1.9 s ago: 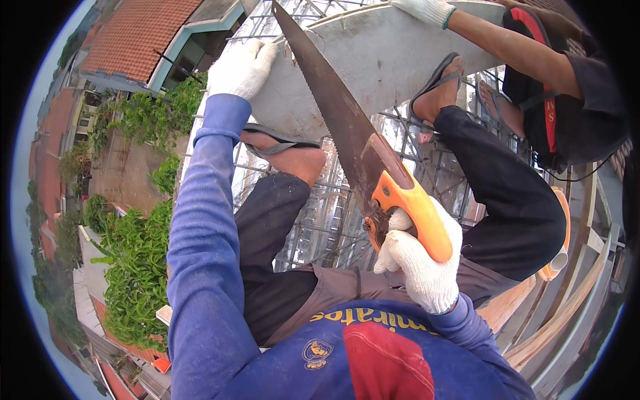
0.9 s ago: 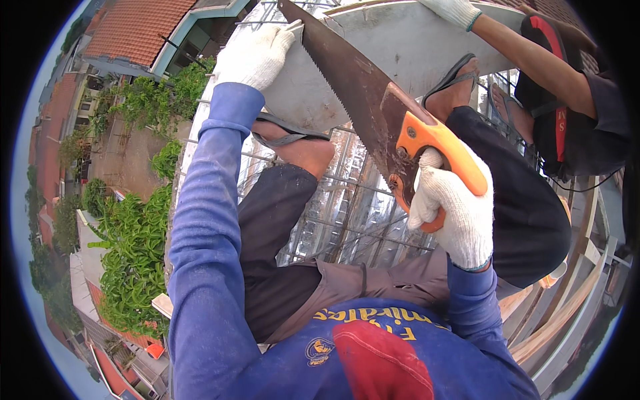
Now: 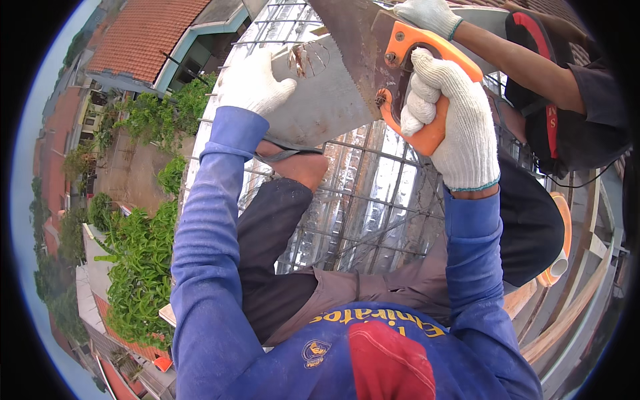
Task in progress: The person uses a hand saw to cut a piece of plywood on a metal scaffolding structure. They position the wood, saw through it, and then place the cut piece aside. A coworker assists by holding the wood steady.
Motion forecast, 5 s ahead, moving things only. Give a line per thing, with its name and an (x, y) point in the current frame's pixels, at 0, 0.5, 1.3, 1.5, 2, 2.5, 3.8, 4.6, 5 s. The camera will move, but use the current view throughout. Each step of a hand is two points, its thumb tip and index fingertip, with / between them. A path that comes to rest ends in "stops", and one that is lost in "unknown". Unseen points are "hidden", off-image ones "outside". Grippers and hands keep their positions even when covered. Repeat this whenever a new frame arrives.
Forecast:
hand saw with orange handle: (385, 55) (443, 87) (420, 136) (418, 136) (415, 141) (413, 138) (394, 165) (385, 158) (377, 141)
grey plywood board: (330, 95) (332, 89) (391, 66) (389, 67) (391, 66) (391, 69) (377, 68) (372, 69) (369, 66)
left hand: (288, 75)/(271, 53) (292, 60)/(274, 53) (299, 59)/(290, 46) (298, 56)/(286, 50) (306, 59)/(292, 46) (304, 48)/(294, 47) (298, 40)/(288, 43) (296, 42)/(284, 47) (295, 43)/(282, 44)
right hand: (435, 65)/(419, 66) (467, 140)/(461, 104) (431, 209)/(435, 192) (426, 208)/(431, 189) (424, 213)/(430, 191) (428, 217)/(432, 198) (402, 239)/(408, 217) (399, 231)/(402, 219) (393, 208)/(397, 194)

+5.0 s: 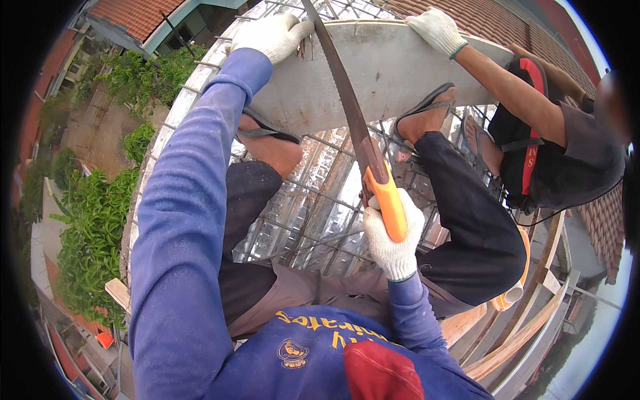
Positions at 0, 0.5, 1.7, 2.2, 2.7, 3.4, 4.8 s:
hand saw with orange handle: (366, 145) (351, 141) (365, 115) (361, 113) (408, 122) (412, 158) (384, 125)
grey plywood board: (372, 72) (368, 74) (375, 69) (374, 70) (363, 85) (357, 77) (353, 78)
left hand: (309, 29)/(293, 27) (293, 23)/(287, 10) (296, 16)/(291, 21) (300, 11)/(293, 15) (293, 16)/(285, 23) (297, 19)/(289, 24) (318, 28)/(294, 31)
right hand: (369, 214)/(375, 201) (357, 201)/(364, 190) (379, 169)/(382, 158) (377, 166)/(376, 159) (416, 207)/(417, 204) (414, 245)/(421, 229) (399, 193)/(402, 185)

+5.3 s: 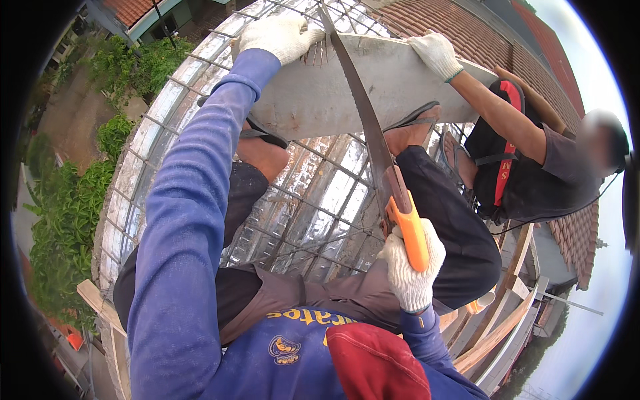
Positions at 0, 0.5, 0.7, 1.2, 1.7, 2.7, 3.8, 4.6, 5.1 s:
hand saw with orange handle: (386, 170) (377, 150) (363, 76) (357, 54) (541, 216) (437, 338) (392, 334) stops
grey plywood board: (370, 85) (370, 87) (340, 95) (340, 100) (380, 91) (367, 77) (358, 78) (367, 83) (352, 81)
orange plastic bucket: (478, 303) (478, 303) (478, 303) (478, 303) (478, 303) (478, 303) (478, 303) (478, 303) (480, 279)
left hand: (320, 32)/(298, 32) (323, 38)/(304, 38) (331, 41)/(308, 36) (337, 50)/(316, 44) (336, 39)/(313, 32) (307, 19)/(303, 24) (291, 22)/(285, 31) (300, 32)/(295, 37) (287, 20)/(279, 21)
right hand: (393, 218)/(395, 208) (380, 205)/(385, 193) (375, 129)/(376, 125) (373, 105)/(376, 101) (538, 320)/(547, 291) (423, 339)/(424, 346) (445, 273)/(443, 269) (428, 269)/(428, 270) (433, 277)/(432, 279)

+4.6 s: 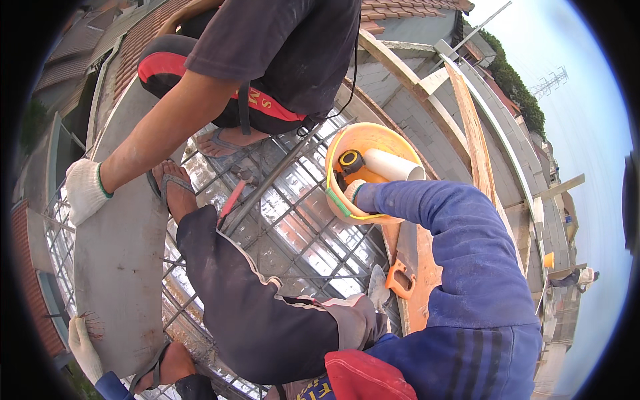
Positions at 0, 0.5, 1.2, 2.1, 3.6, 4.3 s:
grey plywood board: (120, 245) (122, 245) (124, 237) (122, 242) (122, 240) (117, 266)
orange plastic bucket: (375, 172) (372, 175) (383, 194) (387, 200) (391, 225) (391, 225)
red-handled pliers: hidden hidden (366, 218) (366, 218) (366, 220) (277, 216)
left hand: (77, 317)/(82, 313) (71, 316)/(72, 311) (71, 314)/(75, 310) (72, 313)/(74, 306) (73, 307)/(72, 298) (81, 307)/(82, 300)
right hand: (343, 212)/(347, 208) (354, 212)/(358, 209) (371, 221)/(372, 212) (383, 230)/(376, 225) (374, 225)/(375, 226) (292, 240)/(270, 213)

